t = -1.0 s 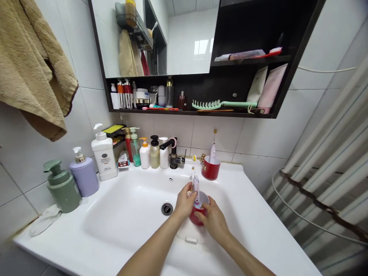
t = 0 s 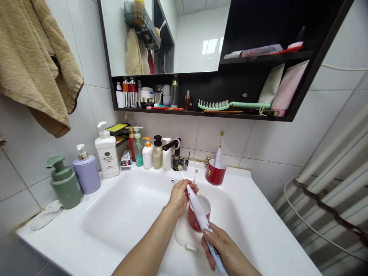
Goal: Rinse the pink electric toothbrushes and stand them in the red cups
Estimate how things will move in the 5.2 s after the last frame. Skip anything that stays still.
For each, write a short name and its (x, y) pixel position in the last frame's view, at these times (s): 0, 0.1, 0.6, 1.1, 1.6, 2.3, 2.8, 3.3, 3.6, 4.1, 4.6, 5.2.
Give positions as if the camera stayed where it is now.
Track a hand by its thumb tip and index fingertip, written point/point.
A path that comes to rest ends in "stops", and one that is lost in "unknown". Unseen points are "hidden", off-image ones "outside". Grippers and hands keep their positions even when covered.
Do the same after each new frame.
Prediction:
pink electric toothbrush with cartoon print: (204, 225) (202, 218) (202, 224) (200, 224) (201, 228) (203, 221) (205, 219) (206, 217) (207, 223) (200, 223) stops
white brush head with yellow bristles: (182, 173) (180, 173) (180, 173) (178, 174) (176, 173) (187, 172) (193, 171) stops
white brush head with yellow bristles: (195, 175) (195, 175) (195, 175) (195, 175) (195, 175) (195, 175) (195, 175) (199, 170) (178, 170) (179, 174) (182, 174) (185, 175)
left hand: (189, 179)/(190, 183) (186, 179)/(188, 182) (186, 178)/(187, 181) (183, 178)/(184, 181) (181, 178)/(183, 181) unknown
right hand: (203, 226)/(203, 237) (200, 226)/(202, 234) (200, 222)/(198, 230) (199, 224)/(197, 232) (199, 225)/(199, 235) (206, 223)/(201, 231) unknown

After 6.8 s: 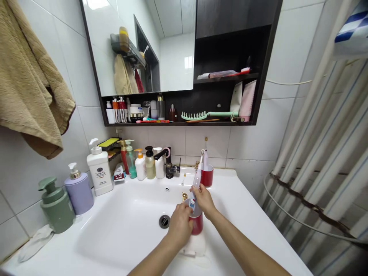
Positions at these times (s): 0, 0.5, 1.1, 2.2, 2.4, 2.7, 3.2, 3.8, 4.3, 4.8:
pink electric toothbrush with cartoon print: (195, 188) (204, 190) (232, 169) stops
pink and blue electric toothbrush: (206, 161) (206, 161) (206, 161) (188, 196) (188, 194) (198, 189) (195, 222) (188, 225) (192, 218) (192, 216)
red cup with gold ornament: (195, 219) (207, 215) (234, 188) (230, 183) stops
red cup with gold ornament: (206, 176) (206, 176) (206, 176) (196, 220) (196, 220) (193, 216) (194, 212) stops
white brush head with yellow bristles: (202, 157) (204, 163) (234, 148) (229, 146) stops
white brush head with yellow bristles: (206, 143) (206, 143) (206, 143) (184, 172) (185, 171) (207, 153) (174, 182) (165, 181) (185, 175) (193, 179)
left hand: (189, 221)/(195, 215) (203, 216)/(208, 215) (232, 184)/(237, 185) (190, 219)/(196, 217) (191, 221)/(197, 218) (185, 196)/(186, 192) (182, 190)/(182, 192) (172, 187)/(172, 188) (190, 182)/(189, 183) (191, 178)/(189, 178)
right hand: (193, 185)/(192, 187) (202, 190)/(199, 192) (228, 168)/(226, 168) (190, 198)/(189, 196) (187, 196)/(187, 198) (196, 184)/(196, 185) (191, 218)/(188, 223) (186, 230)/(183, 231) (189, 220)/(186, 219) (191, 218)/(187, 213)

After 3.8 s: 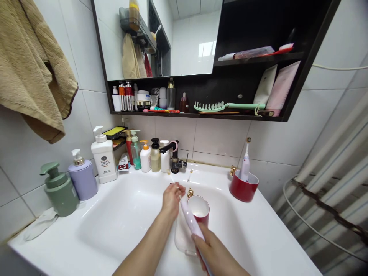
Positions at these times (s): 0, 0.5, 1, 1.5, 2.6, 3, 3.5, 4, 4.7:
pink and blue electric toothbrush: (194, 228) (199, 221) (201, 219) (204, 220) (198, 229) (199, 229) (199, 229) (201, 228) (200, 231)
white brush head with yellow bristles: (190, 175) (190, 175) (189, 176) (188, 178) (180, 177) (182, 178) (184, 178) (186, 177) (188, 177)
white brush head with yellow bristles: (171, 176) (193, 172) (201, 177) stops
left hand: (178, 184)/(178, 185) (198, 181)/(197, 182) (199, 176)/(197, 176) (188, 185)/(189, 184) (186, 186)/(185, 188) (189, 187)/(192, 191) (190, 188)/(193, 193) stops
right hand: (192, 235)/(189, 235) (198, 225)/(192, 222) (200, 224)/(194, 216) (203, 222)/(198, 221) (194, 225)/(190, 225) (194, 225)/(191, 225) (195, 224)/(193, 229) (196, 222)/(193, 222) (196, 221)/(194, 227)

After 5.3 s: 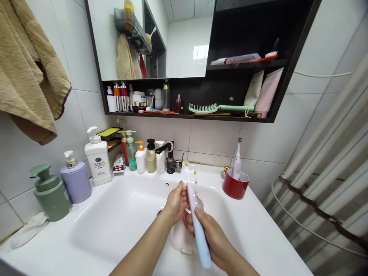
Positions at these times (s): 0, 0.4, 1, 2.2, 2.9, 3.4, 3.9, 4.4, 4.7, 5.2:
pink electric toothbrush with cartoon print: (236, 169) (236, 169) (236, 169) (236, 169) (236, 169) (242, 175) (204, 199) (183, 199) (192, 219) (192, 220)
pink and blue electric toothbrush: (197, 222) (197, 190) (207, 179) (208, 158) stops
red cup with gold ornament: (235, 184) (235, 184) (235, 184) (235, 184) (235, 184) (238, 192) (198, 220) (190, 213) stops
red cup with gold ornament: (195, 211) (195, 216) (211, 202) (212, 174) stops
white brush head with yellow bristles: (187, 169) (199, 155) (208, 152) (204, 139) stops
white brush head with yellow bristles: (239, 145) (239, 145) (239, 145) (239, 145) (239, 145) (243, 148) (212, 171) (163, 156) (179, 169) (174, 175)
left hand: (183, 181)/(190, 188) (190, 217)/(195, 212) (207, 200)/(212, 201) (212, 170)/(204, 154) (200, 175)/(212, 202) (197, 204)/(197, 211) (207, 195)/(203, 183) (173, 171)/(174, 171) (185, 182)/(188, 185) (180, 182)/(181, 184)
right hand: (196, 206)/(192, 216) (195, 183)/(194, 182) (213, 182)/(211, 177) (223, 175)/(229, 162) (234, 168)/(231, 182) (236, 189)/(239, 192) (197, 218)/(197, 219) (194, 218)/(191, 213) (195, 219)/(191, 215) (194, 224)/(193, 234)

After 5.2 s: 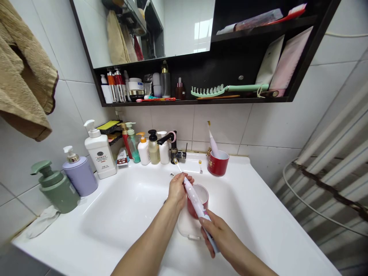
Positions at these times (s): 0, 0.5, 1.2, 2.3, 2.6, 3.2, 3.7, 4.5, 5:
pink electric toothbrush with cartoon print: (200, 212) (199, 215) (204, 206) (212, 201) (196, 214) (199, 215) (201, 212) (202, 215) (201, 216)
white brush head with yellow bristles: (178, 166) (176, 166) hidden hidden (192, 164) stops
white brush head with yellow bristles: (201, 166) (201, 166) (201, 166) (197, 163) (175, 165) (177, 166) (181, 164) (186, 164) (186, 164)
right hand: (202, 217)/(201, 226) (198, 219)/(200, 229) (203, 213)/(202, 219) (209, 209)/(204, 207) (198, 222)/(197, 227) (199, 220)/(199, 229) (200, 216)/(201, 227) (199, 218)/(201, 226) (200, 217)/(197, 223)

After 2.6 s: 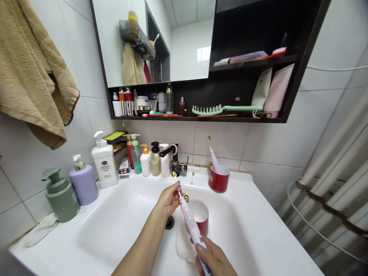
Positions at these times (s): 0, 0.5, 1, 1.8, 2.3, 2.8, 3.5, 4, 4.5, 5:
pink electric toothbrush with cartoon print: (194, 231) (195, 230) (198, 228) (199, 229) (197, 230) (198, 228) (198, 231) (194, 233) (197, 202) (236, 202)
red cup with gold ornament: (198, 219) (198, 219) (198, 219) (198, 219) (198, 219) (198, 219) (198, 219) (198, 219) (199, 224) (231, 230)
white brush head with yellow bristles: (175, 178) (176, 179) (181, 177) (185, 178) (185, 177) (184, 178) (188, 178) (184, 176) (198, 162) (251, 168)
left hand: (181, 182)/(180, 186) (183, 182)/(181, 188) (187, 183)/(188, 190) (190, 186)/(193, 193) (191, 186)/(194, 193) (190, 186)/(193, 189) (193, 187)/(193, 191) (194, 187)/(198, 190) (194, 230)/(201, 225) (227, 230)/(237, 232)
right hand: (196, 240)/(194, 246) (196, 238)/(197, 248) (197, 234)/(198, 246) (196, 235)/(198, 245) (197, 235)/(195, 242) (196, 235)/(197, 247) (197, 235)/(192, 240) (198, 227)/(190, 231) (197, 193)/(196, 192) (227, 198)/(222, 201)

